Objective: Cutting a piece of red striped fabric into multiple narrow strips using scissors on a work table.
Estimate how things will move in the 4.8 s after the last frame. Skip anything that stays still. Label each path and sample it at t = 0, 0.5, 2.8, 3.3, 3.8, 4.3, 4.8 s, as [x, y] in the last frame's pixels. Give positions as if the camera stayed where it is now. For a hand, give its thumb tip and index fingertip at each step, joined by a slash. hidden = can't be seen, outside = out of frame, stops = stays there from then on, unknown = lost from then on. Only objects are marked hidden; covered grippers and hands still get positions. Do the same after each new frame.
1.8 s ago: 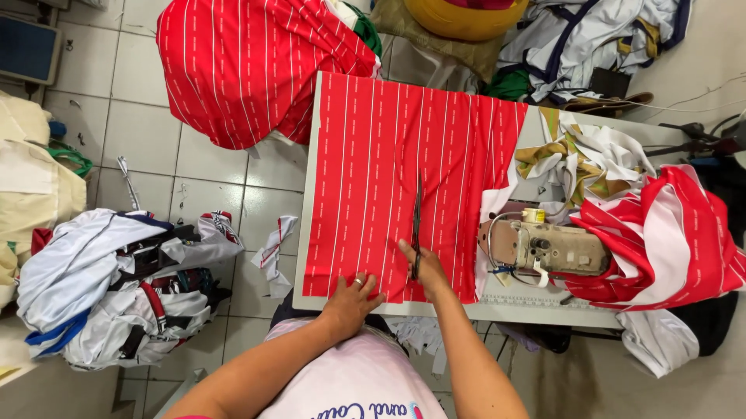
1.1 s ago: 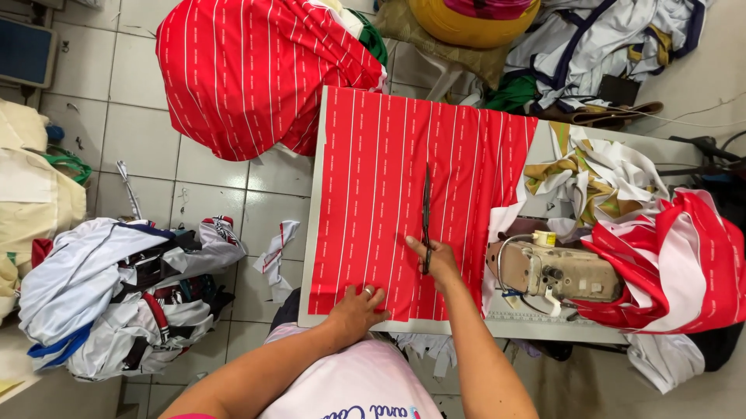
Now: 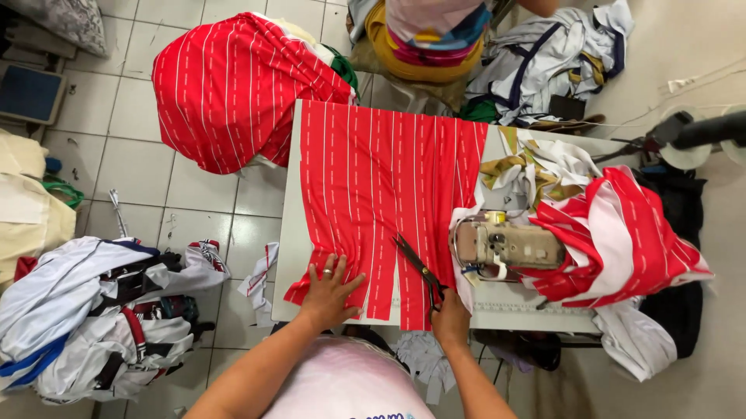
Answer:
black scissors: [420, 270] [444, 323] [345, 310] [342, 337] [338, 322] [351, 343] [346, 341]
red striped fabric piece: [390, 204] [388, 208] [290, 201] [376, 211] [380, 219] stops
left hand: [363, 310]/[364, 274] [344, 334]/[353, 324] [459, 292]/[439, 220] [298, 325]/[318, 289] [296, 333]/[314, 297] [299, 330]/[314, 296] [305, 310]/[316, 278]
right hand: [441, 310]/[441, 295] [467, 366]/[465, 352] [338, 343]/[352, 355] [336, 366]/[343, 380] [330, 343]/[337, 357] [352, 369]/[366, 388] [345, 368]/[360, 383]

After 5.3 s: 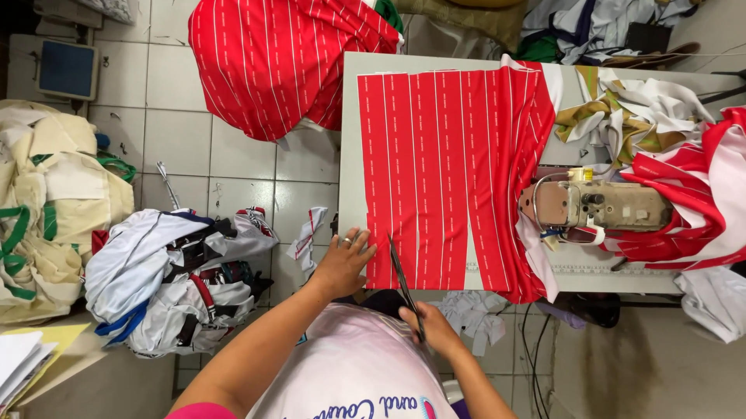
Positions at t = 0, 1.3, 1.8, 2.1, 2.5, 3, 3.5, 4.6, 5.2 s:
black scissors: [403, 285] [396, 218] [393, 190] [392, 171] [388, 147] [385, 127] [404, 129] [432, 274] [422, 253]
red striped fabric piece: [445, 180] [445, 174] [446, 169] [445, 170] [446, 167] [448, 162] [456, 167] [449, 180] [449, 182]
left hand: [365, 280]/[375, 247] [361, 278]/[374, 250] [360, 269]/[374, 248] [357, 264]/[373, 249] [357, 264]/[373, 252] [358, 259]/[372, 252] [361, 267]/[373, 249] [391, 266]/[394, 229] [394, 271]/[394, 235]
right hand: [399, 311]/[412, 323] [380, 245]/[395, 258] [376, 210]/[391, 224] [376, 194]/[391, 209] [373, 172]/[388, 186] [370, 149]/[386, 165] [391, 144]/[404, 165] [429, 296]/[439, 311] [410, 275]/[421, 292]

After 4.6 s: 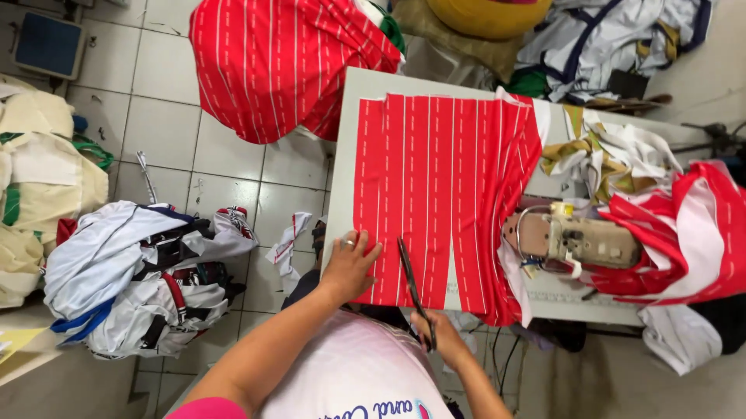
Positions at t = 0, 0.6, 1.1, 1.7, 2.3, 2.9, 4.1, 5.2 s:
black scissors: [414, 291] [406, 269] [406, 244] [408, 217] [408, 177] [406, 153] [432, 282] [432, 218]
red striped fabric piece: [437, 200] [437, 201] [438, 202] [442, 197] [440, 192] [441, 185] [439, 202] [442, 197]
left hand: [374, 280]/[380, 243] [376, 285]/[380, 249] [373, 284]/[380, 249] [372, 282]/[378, 250] [370, 280]/[378, 251] [366, 276]/[377, 249] [405, 293]/[408, 259] [402, 294]/[408, 262]
right hand: [410, 312]/[418, 328] [392, 290]/[401, 307] [389, 263]/[401, 280] [391, 235]/[403, 251] [392, 195]/[404, 212] [389, 171]/[404, 187] [423, 299]/[427, 316] [414, 240]/[427, 253]

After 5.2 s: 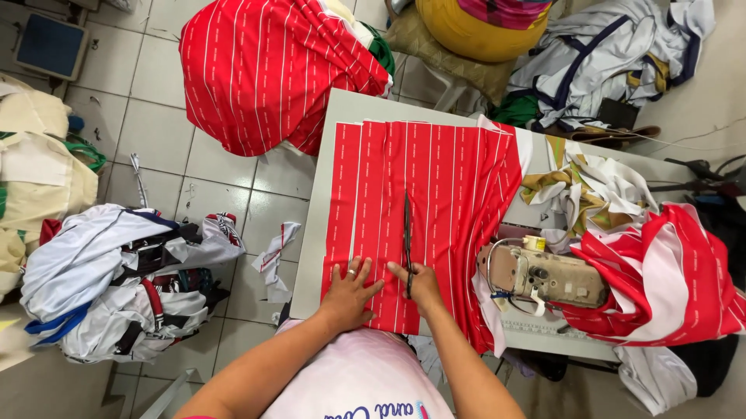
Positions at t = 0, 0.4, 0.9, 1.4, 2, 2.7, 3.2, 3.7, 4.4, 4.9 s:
black scissors: [408, 242] [409, 219] [409, 192] [411, 165] [443, 327] [429, 284] [431, 245] [434, 213] [435, 172] [441, 170]
left hand: [372, 316]/[381, 284] [371, 312]/[380, 284] [368, 307]/[379, 283] [366, 301]/[381, 280] [387, 314]/[404, 284] [389, 321]/[404, 289] [384, 314]/[402, 289] [381, 309]/[401, 288] [377, 306]/[398, 285] [388, 309]/[393, 275]
right hand: [387, 263]/[400, 277] [390, 238]/[404, 252] [390, 206]/[402, 224] [393, 179]/[401, 193] [439, 349]/[448, 365] [412, 301]/[422, 314] [415, 261]/[414, 273] [418, 227]/[425, 242] [416, 188]/[431, 199] [428, 188]/[432, 208]

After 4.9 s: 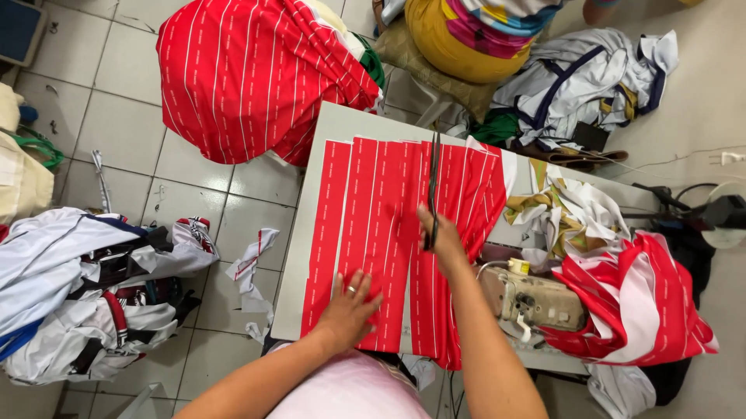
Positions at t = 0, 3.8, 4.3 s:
black scissors: [432, 192] [417, 386] [448, 389]
red striped fabric piece: [406, 244] [368, 219] [371, 220]
left hand: [375, 329]/[379, 294] [331, 217]/[319, 155] [349, 252]/[367, 192]
right hand: [419, 210]/[422, 229] outside [448, 384]/[432, 410]

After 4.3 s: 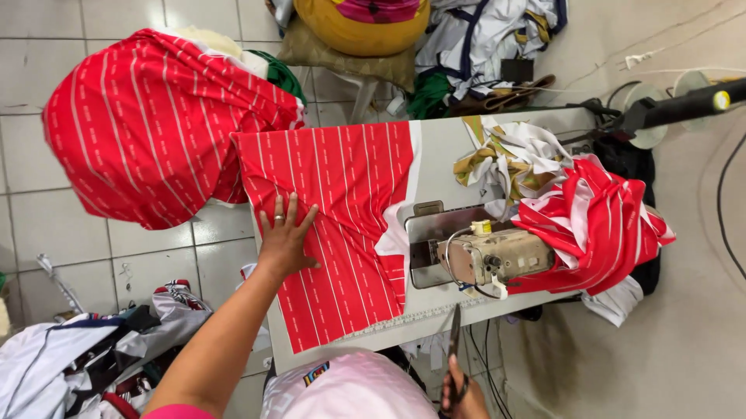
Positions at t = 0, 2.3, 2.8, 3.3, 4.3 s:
black scissors: [452, 358] hidden hidden hidden [341, 376]
red striped fabric piece: [332, 227] [351, 212] stops

